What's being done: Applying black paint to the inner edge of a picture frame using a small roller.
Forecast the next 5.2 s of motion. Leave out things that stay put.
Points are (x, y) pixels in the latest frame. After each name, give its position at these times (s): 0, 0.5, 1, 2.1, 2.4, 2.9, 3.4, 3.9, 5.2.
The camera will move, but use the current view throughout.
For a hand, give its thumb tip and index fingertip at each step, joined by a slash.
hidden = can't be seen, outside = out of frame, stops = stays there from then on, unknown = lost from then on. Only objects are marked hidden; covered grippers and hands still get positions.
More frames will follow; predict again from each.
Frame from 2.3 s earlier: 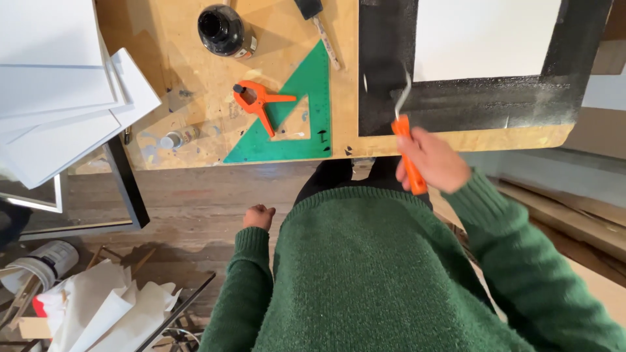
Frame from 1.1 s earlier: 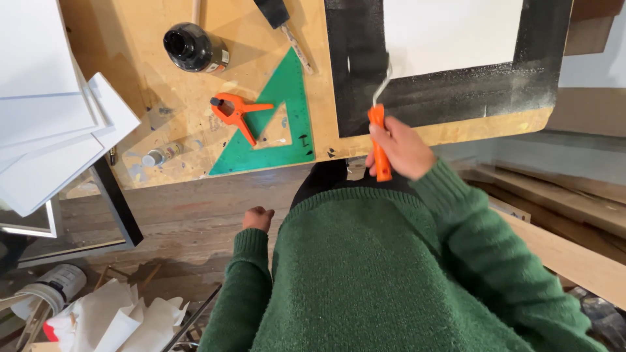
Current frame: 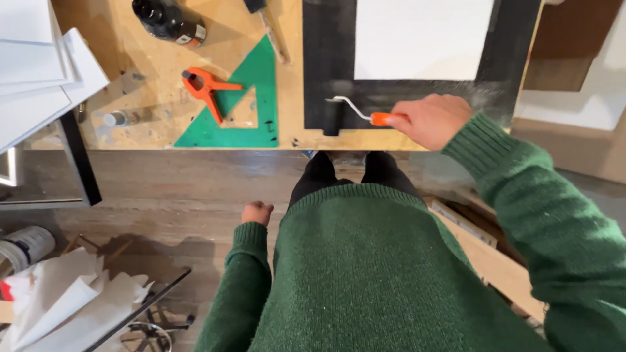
small paint roller with orange handle: (368, 117) (530, 134) (572, 132) (502, 103) (542, 112) (602, 133) (562, 122) (582, 54) (529, 141)
left hand: (272, 207)/(266, 208) (321, 207)/(315, 209) (324, 211)/(317, 212) (326, 212)/(320, 215) (329, 211)/(323, 212) (325, 205)/(318, 206) (301, 194)/(294, 196) (284, 194)/(277, 196) (252, 178)/(245, 179)
right hand: (390, 121)/(400, 124) (560, 137)/(559, 135) (608, 138)/(607, 138) (533, 104)/(528, 103) (576, 113)/(571, 113) (625, 153)/(602, 162) (564, 145)/(545, 155) (585, 68)/(561, 87) (516, 165)/(521, 163)

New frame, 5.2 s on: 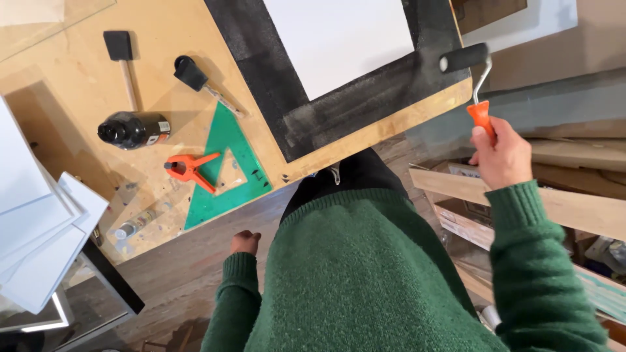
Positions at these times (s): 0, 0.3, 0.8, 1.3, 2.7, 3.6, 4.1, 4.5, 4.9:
small paint roller with orange handle: (476, 103) (482, 78) outside (491, 19) hidden outside (493, 20) outside outside
left hand: (259, 233)/(254, 236) (269, 224)/(264, 228) (291, 206)/(285, 212) (293, 201)/(288, 206) (309, 218)/(306, 226) (295, 205)/(290, 211) (294, 204)/(288, 209) (298, 208)/(293, 213) (303, 210)/(298, 216)
right hand: (475, 130)/(480, 125) (490, 102)/(496, 74) outside (497, 46)/(497, 12) unknown

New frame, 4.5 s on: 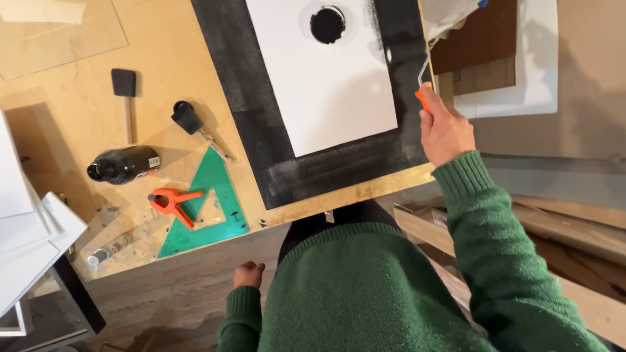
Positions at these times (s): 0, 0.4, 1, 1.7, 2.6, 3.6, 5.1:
small paint roller with orange handle: (421, 86) (401, 24) (408, 49) (416, 77) (428, 104) hidden (402, 40)
left hand: (262, 265)/(258, 268) (266, 267)/(262, 271) (272, 271)/(269, 277) (256, 262)/(251, 266) (253, 261)/(248, 264) (276, 264)/(271, 271) (269, 264)/(264, 268)
right hand: (423, 114)/(424, 84) (404, 53)/(405, 18) outside (421, 103)/(421, 74) (431, 127)/(432, 103) outside (406, 71)/(406, 41)

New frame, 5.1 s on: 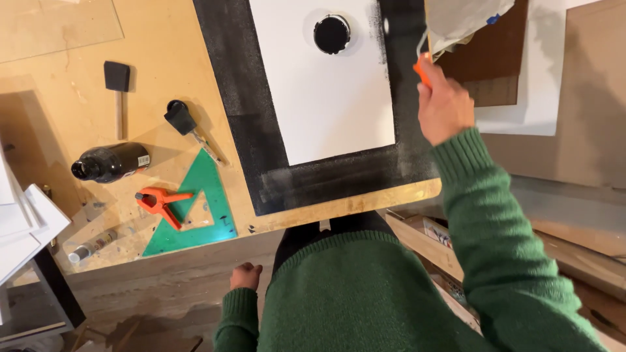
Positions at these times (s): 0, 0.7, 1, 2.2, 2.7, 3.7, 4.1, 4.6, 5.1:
small paint roller with orange handle: (420, 57) (411, 33) (408, 21) (424, 167) (429, 236) (400, 135) (391, 75) (401, 103) (411, 131)
left hand: (260, 268)/(255, 271) (263, 272)/(259, 279) (261, 270)/(256, 275) (248, 298)/(242, 301) (245, 300)/(239, 302) (251, 293)/(246, 296) stops
right hand: (421, 89)/(423, 59) outside (406, 37)/(411, 12) (423, 193)/(428, 172) (430, 261)/(434, 241) (401, 158)/(402, 135) (390, 93)/(392, 69) unknown

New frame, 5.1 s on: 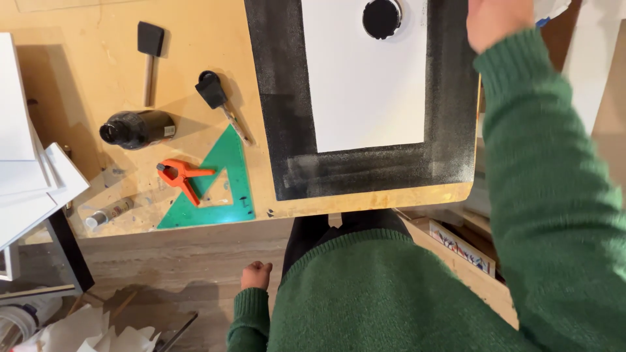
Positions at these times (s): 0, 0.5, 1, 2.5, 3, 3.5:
small paint roller with orange handle: (480, 101) (487, 133) (480, 187) (551, 111) (449, 219) (456, 223)
white board with black painted frame border: (366, 70) (366, 70) (366, 70) (366, 70) (352, 58) (352, 73)
left hand: (269, 264)/(265, 269) (269, 253)/(263, 256) (271, 247)/(265, 248) (268, 168)/(267, 167) outside outside
right hand: (483, 7)/(485, 6) (485, 163)/(493, 137) (477, 212)/(487, 191) (510, 129)/(501, 145) (422, 223)/(409, 214) (429, 219)/(418, 210)

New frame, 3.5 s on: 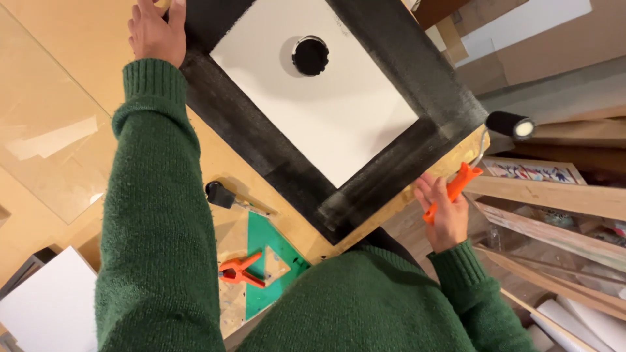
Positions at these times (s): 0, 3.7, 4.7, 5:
small paint roller with orange handle: (472, 165) hidden (441, 70) (412, 191)
white board with black painted frame border: (315, 86) (331, 62) (342, 114) (363, 152)
left hand: (179, 2)/outside (352, 200)/(335, 201) (341, 265)/(327, 266) (354, 289)/(347, 292)

